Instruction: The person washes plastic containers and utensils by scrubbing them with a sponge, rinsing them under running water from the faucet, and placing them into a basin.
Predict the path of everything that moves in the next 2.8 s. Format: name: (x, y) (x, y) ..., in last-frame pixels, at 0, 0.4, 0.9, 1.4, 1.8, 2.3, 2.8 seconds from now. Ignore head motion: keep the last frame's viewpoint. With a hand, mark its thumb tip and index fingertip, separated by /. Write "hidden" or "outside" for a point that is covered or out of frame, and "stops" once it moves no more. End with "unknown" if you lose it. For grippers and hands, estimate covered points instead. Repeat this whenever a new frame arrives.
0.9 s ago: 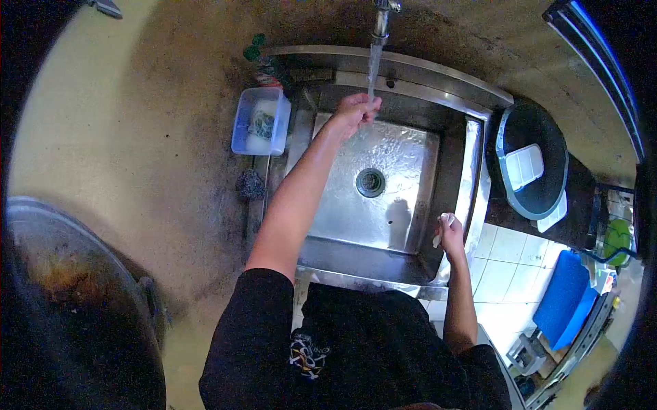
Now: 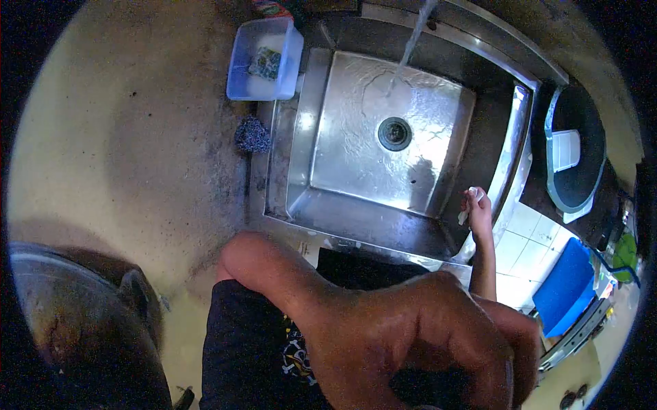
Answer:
crumpled white tissue: (472, 196) (476, 198) (482, 206) (480, 201) (482, 200) (491, 219) hidden
left hand: outside (441, 123)/(429, 152) (397, 41)/(397, 50) (408, 34)/(412, 45) outside unknown
right hand: (469, 189)/(464, 195) (474, 190)/(468, 195) (479, 198)/(473, 203) (477, 194)/(472, 199) (479, 192)/(473, 197) (489, 212)/(481, 214) (478, 216)/(469, 216)

